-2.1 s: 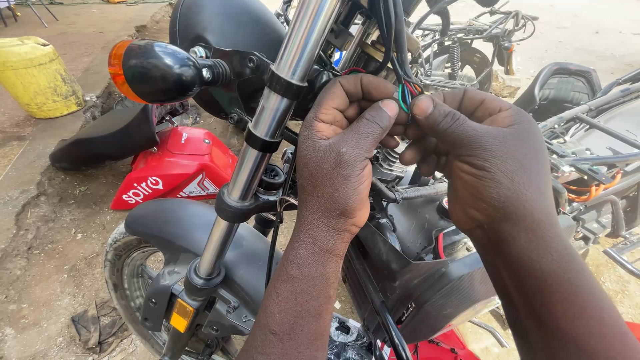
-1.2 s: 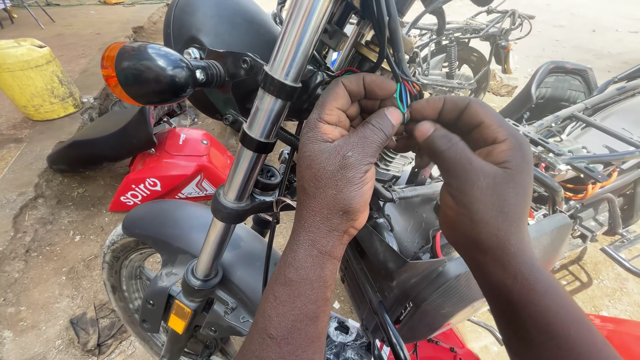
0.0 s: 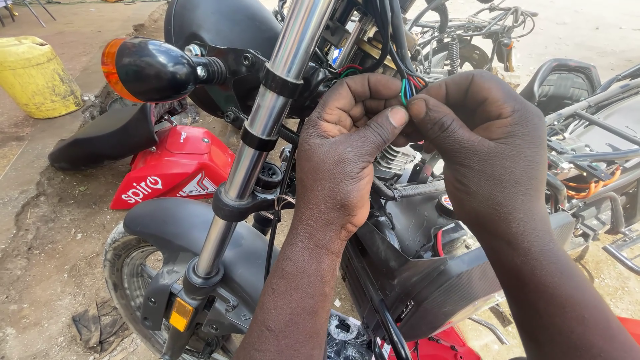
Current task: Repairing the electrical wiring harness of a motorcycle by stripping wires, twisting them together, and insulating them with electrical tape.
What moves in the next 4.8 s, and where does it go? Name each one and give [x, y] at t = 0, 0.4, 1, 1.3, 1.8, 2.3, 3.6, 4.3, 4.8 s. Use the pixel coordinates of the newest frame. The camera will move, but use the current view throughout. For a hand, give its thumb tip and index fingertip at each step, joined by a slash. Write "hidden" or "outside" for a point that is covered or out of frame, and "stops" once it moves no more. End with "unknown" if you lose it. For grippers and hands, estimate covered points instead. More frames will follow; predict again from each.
bundle of colored wires: [409, 88] [413, 88] [412, 88] [415, 90] [415, 89] [409, 91] [415, 87] [417, 86] [426, 83]
left hand: [403, 114]/[394, 88] [402, 110]/[405, 85] [403, 108]/[391, 102] [395, 140]/[413, 117] [398, 136]/[412, 107] [399, 109]/[399, 108] [406, 100]/[410, 106] [407, 99]/[415, 106] [427, 126]/[434, 111]
right hand: [410, 98]/[418, 111] [402, 124]/[418, 110] [407, 114]/[418, 116] [414, 115]/[422, 114] [424, 120]/[424, 121] [418, 155]/[415, 127] [433, 114]/[430, 120] [421, 123]/[420, 120] [462, 171]/[399, 113]

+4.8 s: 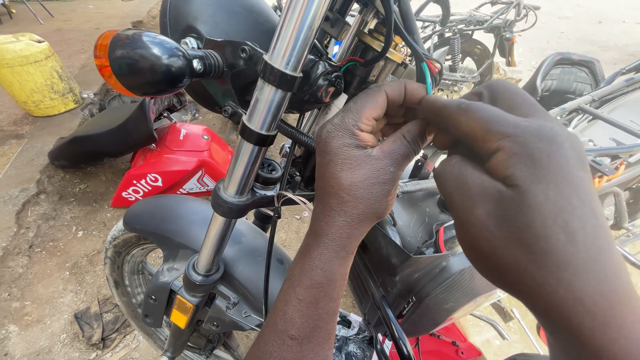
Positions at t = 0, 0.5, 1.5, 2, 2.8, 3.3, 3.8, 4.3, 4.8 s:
bundle of colored wires: [429, 76] [420, 80] [435, 74] [434, 77] [423, 82] [418, 82] [415, 84] [412, 85] [421, 82]
left hand: [430, 122]/[437, 105] [420, 101]/[413, 106] [410, 106]/[436, 91] [412, 120]/[434, 103] [396, 94]/[415, 95] [430, 121]/[412, 106] [421, 100]/[407, 105] [399, 102]/[396, 99] [412, 106]/[416, 96]
right hand: [467, 168]/[401, 108] [490, 125]/[419, 105] [443, 91]/[454, 114] [452, 108]/[450, 116] [431, 127]/[442, 111] [420, 115]/[428, 111] [415, 137]/[420, 134] [420, 156]/[425, 146] [492, 166]/[500, 152]

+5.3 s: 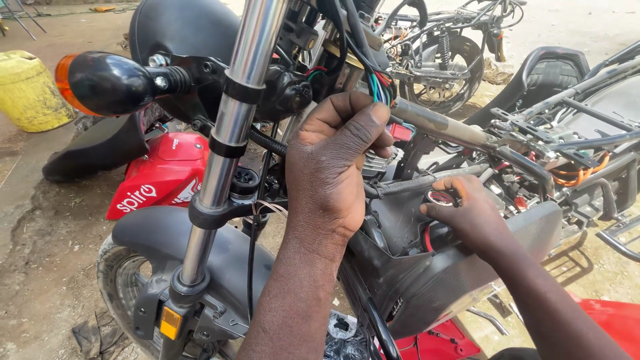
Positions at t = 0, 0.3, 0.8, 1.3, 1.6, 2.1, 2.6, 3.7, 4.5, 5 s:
roll of black electrical tape: [440, 200] [440, 200] [437, 201] [435, 198] [473, 188] [432, 229] [446, 237] [431, 231] [433, 241] [431, 241]
left hand: [380, 112]/[373, 107] [359, 106]/[372, 113] [394, 103]/[377, 114] [366, 107]/[363, 106] [467, 181]/[453, 158] [444, 250]/[452, 200] [439, 251]/[471, 205] [423, 255]/[443, 203] [428, 256]/[464, 223] [422, 254]/[461, 224]
right hand: [423, 208]/[434, 193] [429, 212]/[432, 202] [430, 211]/[436, 209] [429, 210]/[438, 205] [488, 221]/[473, 189] [457, 254]/[439, 238] [461, 258]/[449, 243] [456, 258]/[440, 237] [443, 274]/[439, 272] [440, 270]/[438, 272]

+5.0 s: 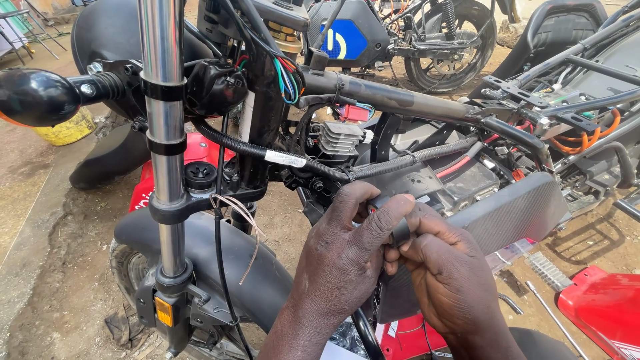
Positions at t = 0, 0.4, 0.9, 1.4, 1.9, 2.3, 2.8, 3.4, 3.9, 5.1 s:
roll of black electrical tape: [391, 221] [388, 219] [390, 221] [389, 223] [390, 223] [391, 223] [390, 224] [390, 224] [390, 225] [380, 210]
left hand: [377, 235]/[406, 202] [375, 235]/[402, 201] [384, 236]/[405, 204] [375, 234]/[399, 198] [378, 237]/[400, 199] [379, 238]/[400, 199] [381, 239]/[402, 202] [378, 238]/[400, 199] [382, 236]/[401, 200] [383, 231]/[383, 210]
right hand: [398, 250]/[394, 252] [404, 249]/[387, 236] [400, 257]/[387, 244] [403, 258]/[384, 232] [400, 252]/[383, 236] [397, 252]/[386, 237] [392, 260]/[383, 242] [393, 252]/[381, 235] [390, 257]/[382, 241] [406, 224]/[404, 193]

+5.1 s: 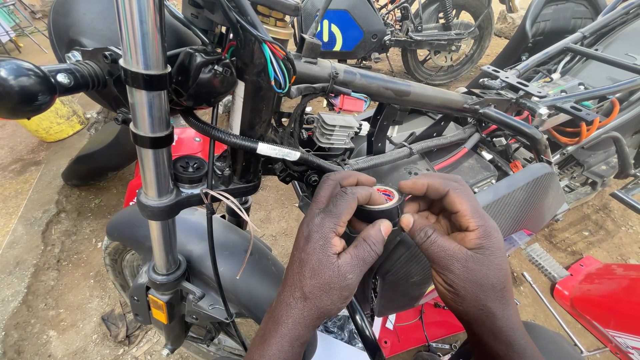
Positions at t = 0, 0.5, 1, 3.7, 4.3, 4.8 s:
roll of black electrical tape: [379, 205] [386, 210] [382, 225] [410, 260] [378, 256] [386, 265]
left hand: [382, 226]/[382, 205] [398, 235]/[387, 210] [401, 251]/[391, 235] [418, 284]/[435, 242] [389, 280]/[410, 238] [398, 288]/[420, 247]
right hand: [405, 218]/[404, 187] [416, 220]/[410, 215] [424, 225]/[415, 222] unknown

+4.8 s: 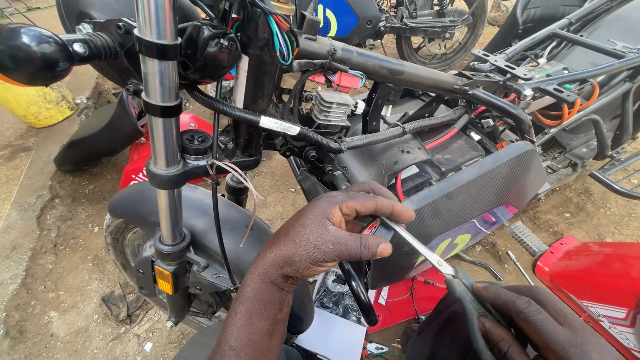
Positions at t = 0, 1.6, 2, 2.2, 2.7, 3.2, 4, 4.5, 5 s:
roll of black electrical tape: [377, 231] [401, 233] [403, 228] [409, 225] [416, 154] hidden hidden [351, 135] hidden
scissors with dark handles: [449, 271] hidden hidden hidden [477, 330] [477, 330] hidden hidden hidden
short strip of black tape: hidden [418, 185] [418, 183] [422, 179] [385, 175] [344, 154] [320, 124] [325, 53] [311, 50]
left hand: [388, 249]/[408, 216] [415, 254]/[423, 197] [416, 248]/[421, 190] [417, 242]/[419, 181] [395, 188]/[392, 166] [339, 176]/[330, 169] [307, 130]/[291, 122] [292, 57]/[275, 59] [281, 67]/[281, 59]

